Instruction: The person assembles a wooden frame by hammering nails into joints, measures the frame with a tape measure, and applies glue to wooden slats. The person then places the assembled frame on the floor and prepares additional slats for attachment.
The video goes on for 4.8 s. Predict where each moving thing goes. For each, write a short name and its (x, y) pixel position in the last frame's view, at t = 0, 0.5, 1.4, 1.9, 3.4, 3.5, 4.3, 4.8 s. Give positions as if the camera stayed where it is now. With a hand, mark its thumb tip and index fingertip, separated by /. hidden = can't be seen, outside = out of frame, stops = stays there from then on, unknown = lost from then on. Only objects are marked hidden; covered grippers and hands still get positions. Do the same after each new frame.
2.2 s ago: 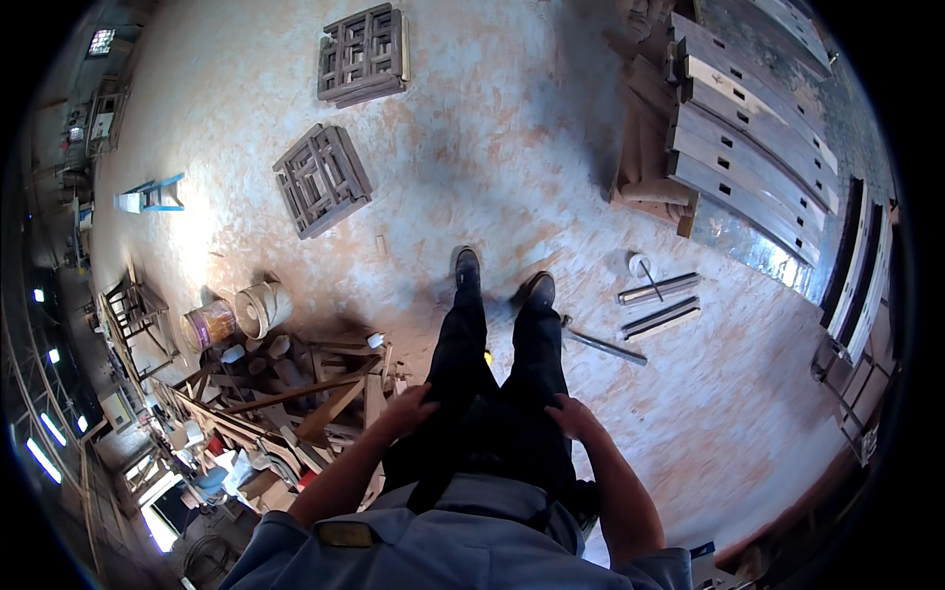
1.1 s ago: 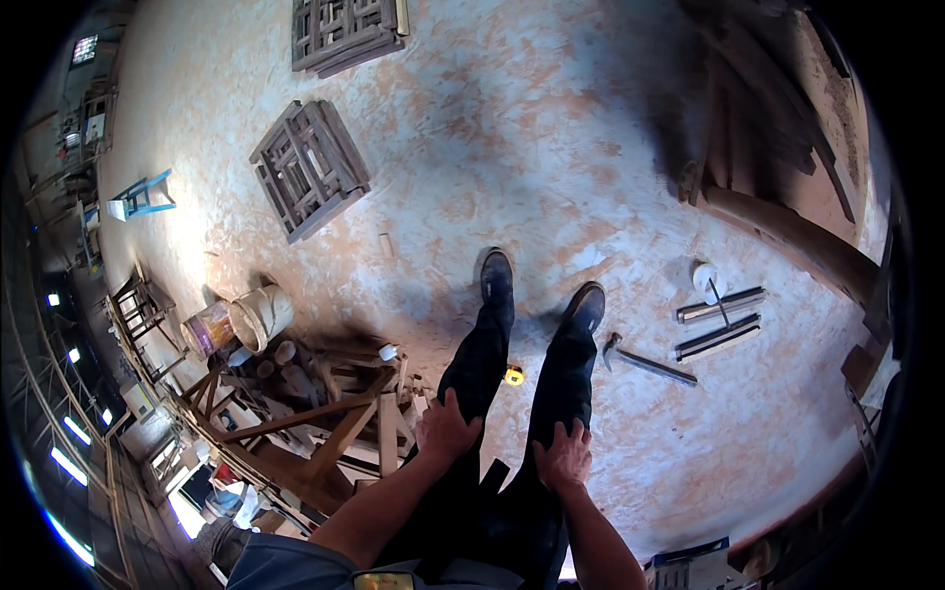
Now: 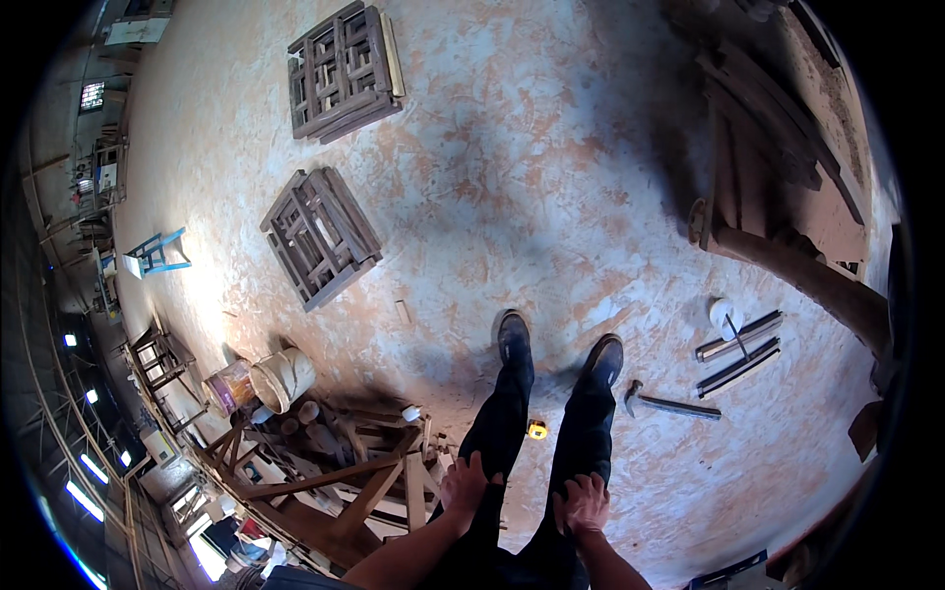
left hand: (498, 476)/(473, 456) (499, 475)/(474, 454) (489, 465)/(472, 444) (455, 473)/(444, 447) (735, 233)/(706, 182) (772, 204)/(742, 156) unknown
right hand: (558, 498)/(567, 487) (557, 497)/(566, 486) (556, 488)/(566, 475) (571, 502)/(574, 486) (709, 553)/(693, 554) (712, 554)/(695, 557) (663, 570)/(652, 569) (630, 589)/(615, 585)

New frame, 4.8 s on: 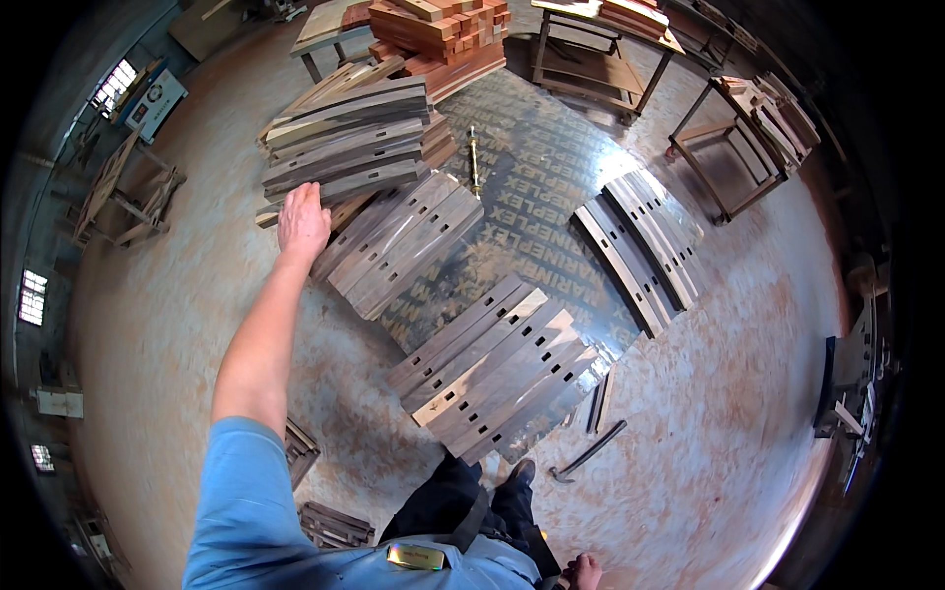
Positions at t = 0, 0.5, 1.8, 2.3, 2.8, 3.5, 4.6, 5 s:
dark wooden slat with two mortises: (354, 183) (354, 183) (354, 183) (354, 183) (354, 183) (343, 181) (348, 167) (382, 293)
right hand: (584, 553)/(575, 558) (578, 557)/(570, 560) (564, 548)/(555, 553) (555, 518)/(546, 524) (559, 516)/(550, 521) (568, 518)/(561, 522) (566, 509)/(557, 515) (494, 468)/(489, 471)

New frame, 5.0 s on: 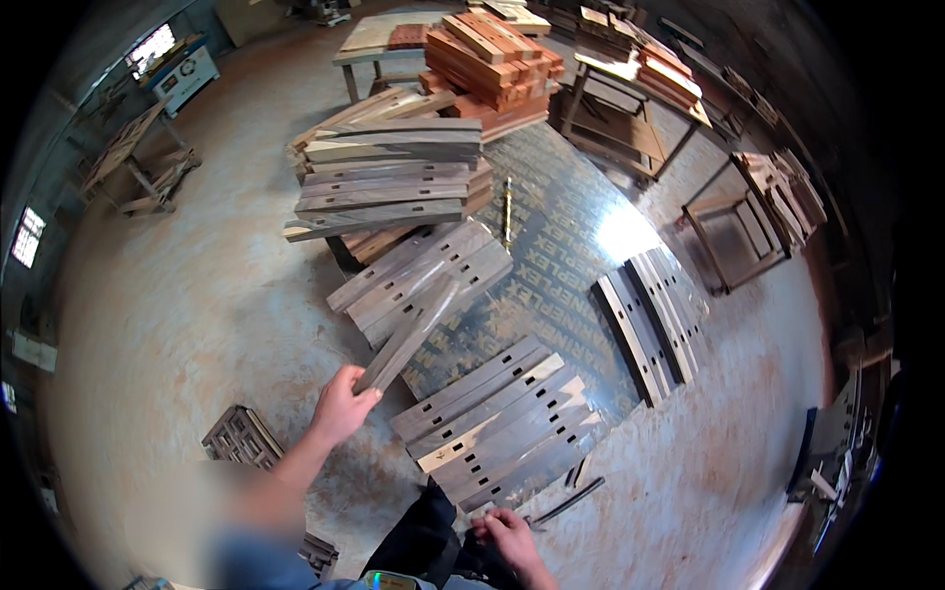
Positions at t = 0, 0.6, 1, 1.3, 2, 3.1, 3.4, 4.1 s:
dark wooden slat with two mortises: (409, 338) (391, 404) (423, 418) (433, 426) (431, 443) (487, 461) (528, 482) (633, 545)
dark wooden slat with two mortises: (521, 448) (521, 448) (521, 448) (521, 448) (521, 448) (535, 461) (547, 489) (630, 541)
left hand: (378, 390)/(367, 373) (359, 427)/(369, 431) (400, 445)/(405, 441) (412, 457)/(410, 449) (411, 465)/(411, 463) (460, 467)/(473, 477) (508, 480)/(524, 495) (628, 553)/(626, 551)
right hand: (490, 516)/(483, 519) (443, 492)/(419, 498) (437, 482)/(403, 486) (435, 479)/(413, 480) (447, 490)/(430, 494) (479, 517)/(473, 511) (508, 547)/(501, 540) outside/(599, 588)

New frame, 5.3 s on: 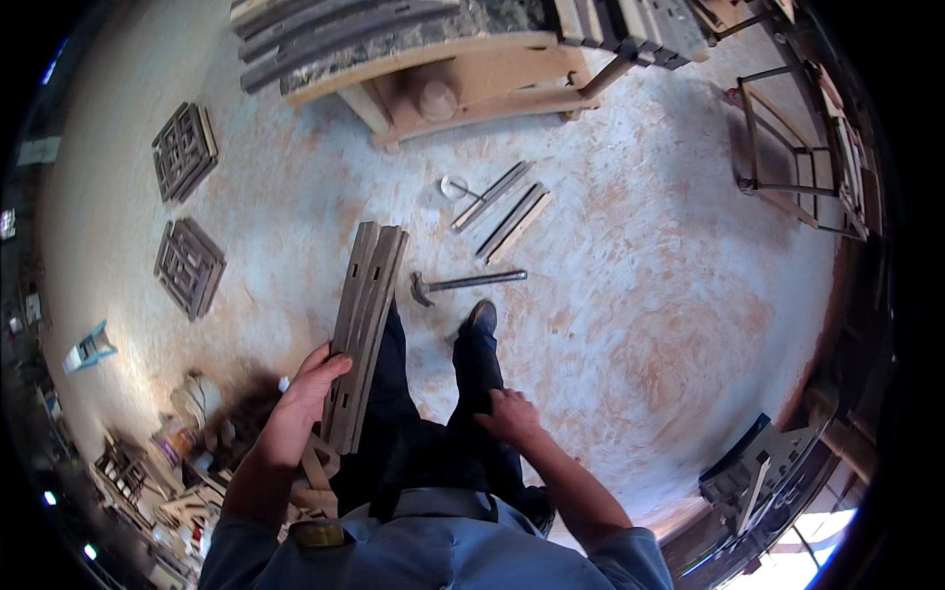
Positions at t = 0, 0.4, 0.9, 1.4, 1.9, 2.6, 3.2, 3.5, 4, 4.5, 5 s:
dark wooden slat with two mortises: (347, 332) (369, 353) (358, 320) (388, 252) (395, 250) (395, 234) (401, 231) stops
dark wooden slat with two mortises: (371, 338) (391, 352) (378, 315) (396, 252) (403, 249) (395, 233) stops
thin dark glue brush: (467, 190) (467, 190) (467, 190) (467, 190) (467, 188) (477, 183) (482, 174) (441, 202) (437, 206) stops
left hand: (351, 361)/(359, 344) (378, 378)/(380, 358) (367, 345)/(366, 330) (388, 270)/(375, 257) (394, 267)/(381, 256) (395, 252)/(394, 249) (400, 242)/(403, 241) (404, 238)/(408, 236) (404, 241)/(408, 239) (408, 243)/(406, 238) (407, 242)/(400, 235)
right hand: (474, 417)/(493, 399) (535, 470)/(527, 463) (448, 471)/(452, 470) (485, 220)/(485, 223) (473, 188)/(474, 185) (485, 178)/(482, 180) (505, 162)/(500, 167) (463, 189)/(460, 192) (454, 193)/(455, 194) (451, 196)/(450, 198) (442, 200)/(444, 200)

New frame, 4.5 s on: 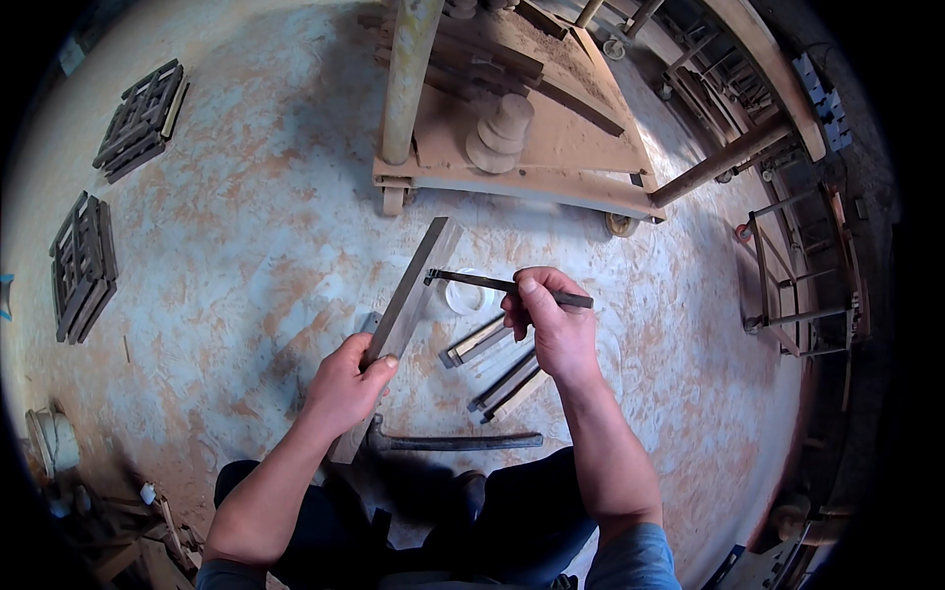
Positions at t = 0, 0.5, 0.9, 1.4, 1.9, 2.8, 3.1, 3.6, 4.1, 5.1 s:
dark wooden slat with two mortises: (394, 333) (387, 316) (370, 312) (352, 298) (339, 296) (259, 298) (279, 302) (283, 302) (288, 303) (278, 300)
thin dark glue brush: (511, 288) (503, 284) (505, 272) (509, 268) (494, 290) (535, 306) (452, 362) (445, 370) (431, 372) (439, 354)
left hand: (389, 360)/(382, 350) (386, 357)/(372, 342) (379, 351)/(387, 351) (369, 341)/(378, 342) (346, 328)/(358, 328) (313, 273)/(327, 277) (323, 279)/(335, 280) (334, 284)/(344, 279) (335, 285)/(345, 273) (318, 279)/(344, 290)
right hand: (524, 278)/(513, 283) (505, 282)/(500, 285) (530, 261)/(520, 265) (531, 255)/(519, 262) (489, 288)/(490, 286) (572, 290)/(557, 293) (471, 355)/(465, 352) (457, 372)/(452, 364) (439, 374)/(438, 366) (461, 346)/(450, 345)

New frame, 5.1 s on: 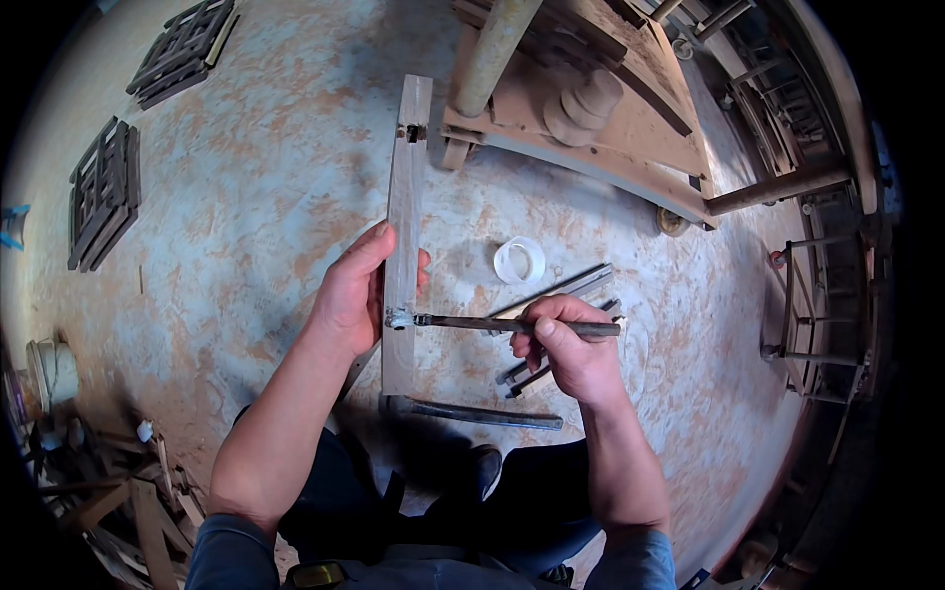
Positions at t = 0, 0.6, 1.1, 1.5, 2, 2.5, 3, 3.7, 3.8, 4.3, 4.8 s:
dark wooden slat with two mortises: (402, 236) (333, 264) (334, 299) (324, 317) stops
dark wooden slat with two mortises: (356, 372) (356, 372) (356, 372) (423, 323) (526, 307) (887, 327) (853, 386) (796, 510) (811, 521) (814, 454) (663, 320)
thin dark glue brush: (517, 326) (581, 266) (543, 267) (542, 269) (551, 270) (638, 255) (593, 279) (588, 288) (587, 294) (575, 286) (592, 260)
left hand: (382, 222)/(408, 239) (342, 282)/(329, 273) (316, 318)/(308, 308) (377, 333)/(362, 320) (391, 303)/(373, 294) (417, 304)/(420, 302) (436, 314)/(454, 305) (449, 330)/(460, 324) (447, 331)/(459, 320) (443, 325)/(450, 306) (430, 310)/(454, 307)
right hand: (533, 319)/(520, 317) (594, 259)/(581, 265) (540, 264)/(539, 263) (547, 263)/(541, 263) (571, 261)/(562, 267) (663, 251)/(651, 255) (612, 268)/(601, 274) (598, 279)/(584, 285) (595, 280)/(582, 288) (571, 283)/(561, 285) (621, 247)/(602, 253)

